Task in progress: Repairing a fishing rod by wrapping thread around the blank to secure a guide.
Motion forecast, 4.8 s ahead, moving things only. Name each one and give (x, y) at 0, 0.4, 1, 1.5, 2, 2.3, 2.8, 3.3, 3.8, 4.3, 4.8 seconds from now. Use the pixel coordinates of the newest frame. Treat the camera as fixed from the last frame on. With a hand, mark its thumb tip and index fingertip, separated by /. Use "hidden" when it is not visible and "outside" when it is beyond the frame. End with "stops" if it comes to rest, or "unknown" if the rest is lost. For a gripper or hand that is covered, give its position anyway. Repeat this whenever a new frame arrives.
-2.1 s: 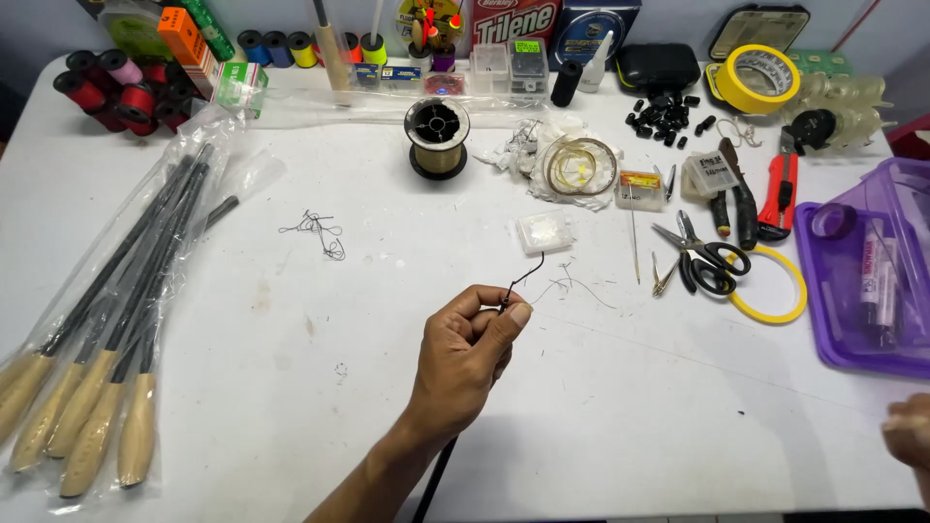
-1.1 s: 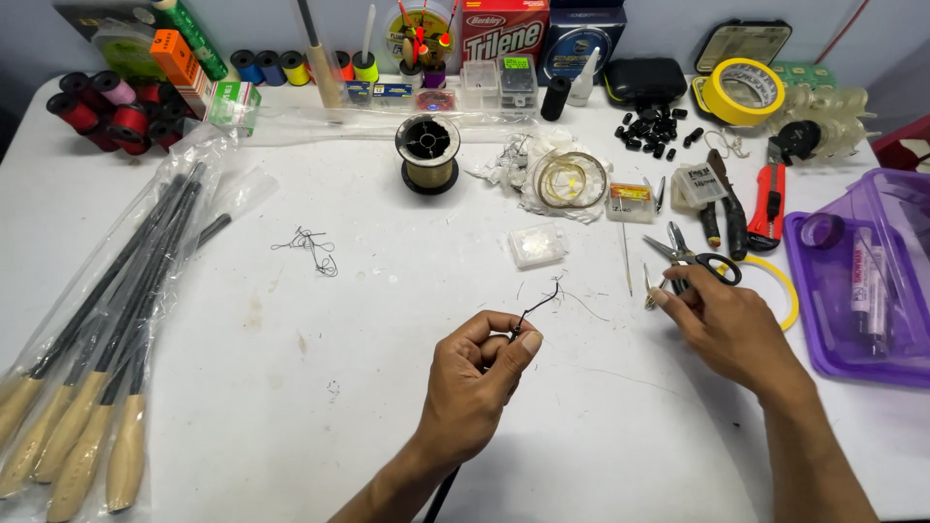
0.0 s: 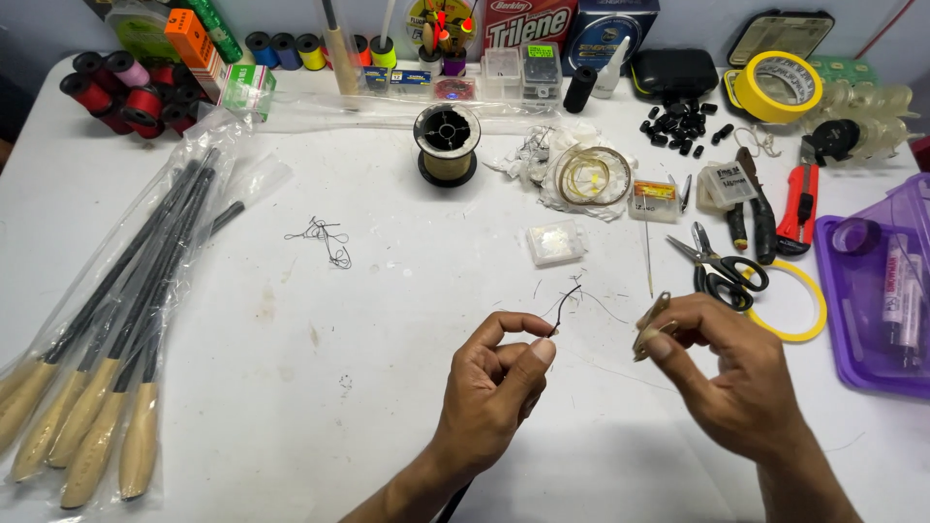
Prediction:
black fishing rod: (543, 343) (542, 347) (545, 365) (544, 370) (545, 372) (545, 373) (544, 374) (521, 362) (516, 357) (522, 381) (537, 398)
metal nail clipper: (651, 324) (627, 354) (598, 367) (590, 374) (592, 375) (591, 374) (593, 376) (681, 328) (689, 329) stops
long thin thread: (639, 381) (775, 443) stops
left hand: (550, 350)/(551, 341) (551, 354)/(550, 346) (557, 373)/(555, 358) (573, 380)/(563, 382) (575, 383)/(565, 388) (576, 383)/(570, 387) (577, 383)/(566, 391) (554, 368)/(548, 375) (551, 359)/(545, 368) (511, 341)/(537, 330) (518, 326)/(550, 327)
right hand: (649, 338)/(650, 346) (640, 386)/(679, 332) (600, 410)/(647, 379) (597, 415)/(643, 384) (597, 415)/(642, 386) (598, 414)/(644, 388) (601, 411)/(644, 386) (665, 313)/(685, 306) (578, 372)/(544, 342) (582, 376)/(572, 377) (578, 354)/(561, 344)

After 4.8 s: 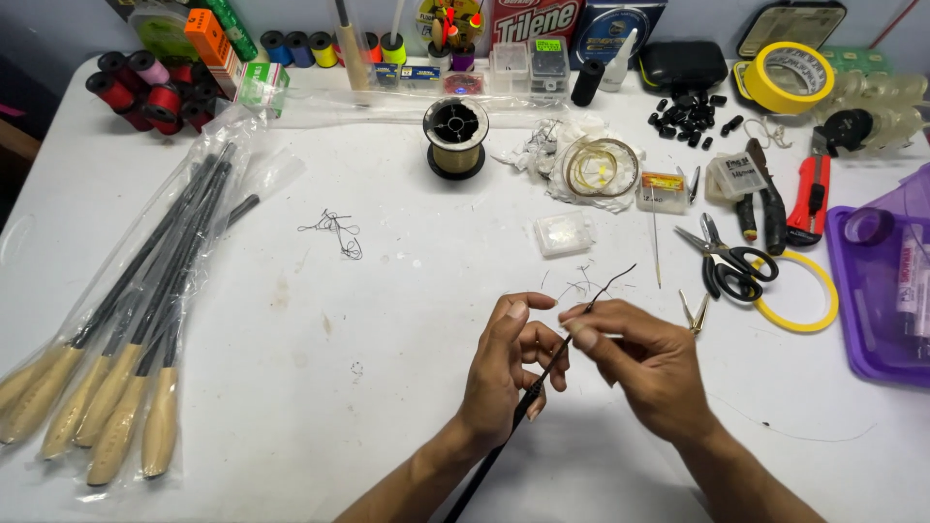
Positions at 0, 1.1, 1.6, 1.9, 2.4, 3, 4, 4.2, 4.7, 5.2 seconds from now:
black fishing rod: (541, 379) (605, 351) (576, 334) (588, 341) (586, 344) (564, 336) (552, 344) stops
left hand: (523, 308)/(554, 311) (598, 368)/(596, 370) (574, 350)/(585, 314) (582, 357)/(596, 322) (586, 359)/(590, 324) (570, 348)/(571, 333) (561, 345)/(563, 314) stops
right hand: (582, 336)/(565, 326) (725, 230)/(716, 220) (617, 309)/(605, 302) (640, 294)/(626, 295) (632, 302)/(619, 294) (606, 332)/(598, 332) (608, 353)/(608, 364) stops

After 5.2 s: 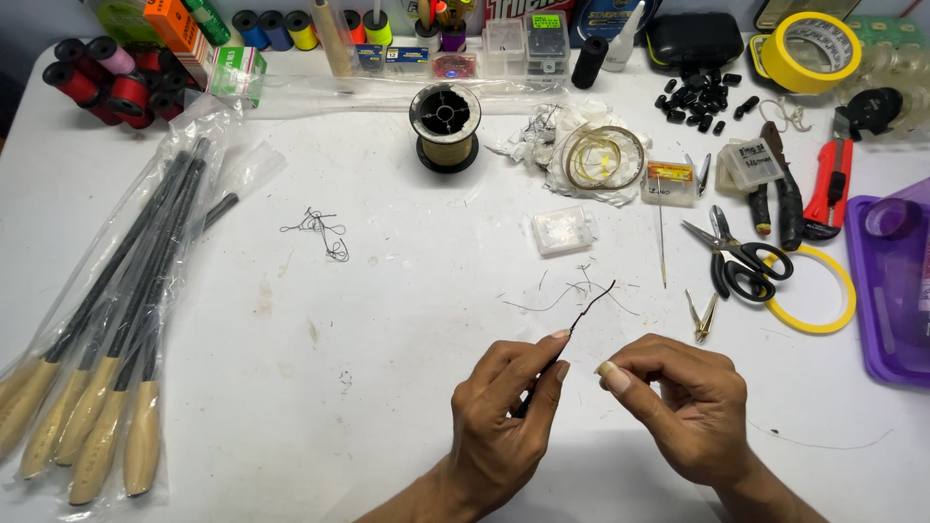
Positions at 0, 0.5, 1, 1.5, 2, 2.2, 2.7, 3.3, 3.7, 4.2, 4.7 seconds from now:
black fishing rod: (545, 372) (547, 370) (555, 356) (560, 358) (561, 360) (561, 360) (572, 368) stops
left hand: (557, 366)/(562, 337) (558, 365)/(561, 335) (559, 366)/(565, 334) (561, 371)/(568, 339) (561, 374)/(567, 342) (562, 374)/(568, 344) (565, 385)/(576, 355) (565, 386)/(578, 355) (565, 393)/(579, 360) (576, 397)/(580, 359) (576, 391)/(581, 358)
right hand: (611, 374)/(611, 385) (609, 376)/(607, 387) (624, 369)/(608, 373) (625, 371)/(613, 377) (626, 376)/(619, 379) (623, 380)/(618, 380) (630, 372)/(624, 372) (637, 378)/(629, 378) (589, 394)/(584, 397) (579, 401)/(579, 404) (612, 383)/(608, 371)

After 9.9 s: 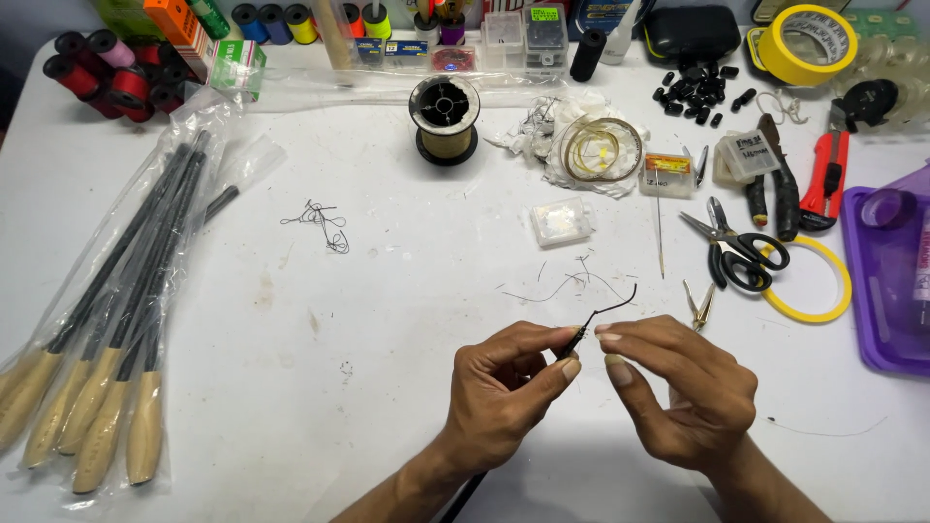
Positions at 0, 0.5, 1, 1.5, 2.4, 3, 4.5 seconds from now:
black fishing rod: (565, 350) (540, 334) (529, 325) (533, 322) stops
long metal needle: (660, 238) (660, 238) (672, 210) (668, 216) (614, 236) (607, 236) (595, 342)
left hand: (573, 366)/(577, 332) (548, 349)/(550, 317) (539, 338)/(542, 308) (541, 337)/(543, 309) (544, 339)/(546, 310) stops
right hand: (615, 354)/(610, 339) (660, 232)/(678, 218) (666, 218)/(674, 228) (661, 233)/(660, 234) (629, 245)/(632, 243) (626, 243)/(628, 243) (655, 342)/(669, 339)

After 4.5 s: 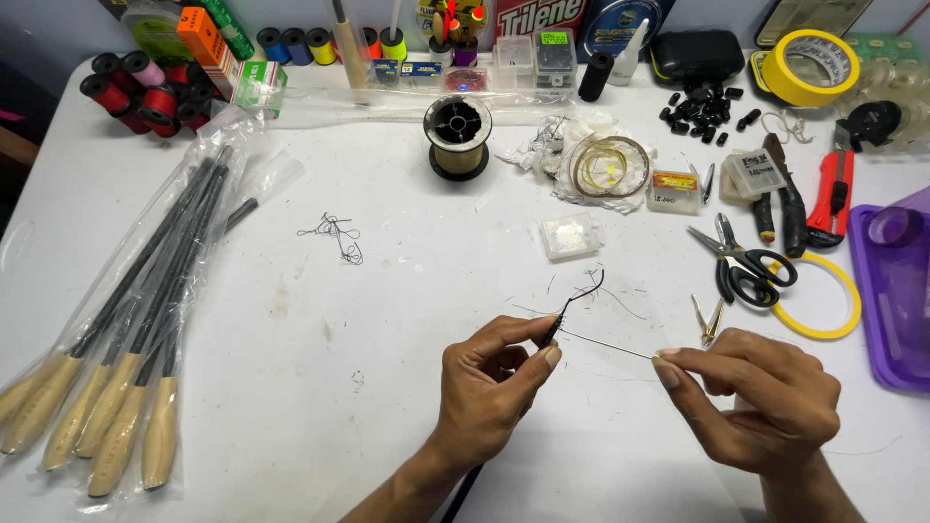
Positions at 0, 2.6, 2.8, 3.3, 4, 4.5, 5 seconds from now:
long metal needle: (606, 346) (694, 253) stops
left hand: (555, 354)/(557, 322) (554, 343)/(555, 314) (556, 341)/(556, 313) (561, 340)/(560, 312) (558, 348)/(557, 317) (557, 348)/(540, 298) (560, 349)/(555, 348)
right hand: (663, 353)/(677, 350) outside (403, 231)/(408, 226) (459, 295)/(461, 276) (601, 517)/(594, 442) (688, 300)/(713, 310) (701, 308)/(716, 334)

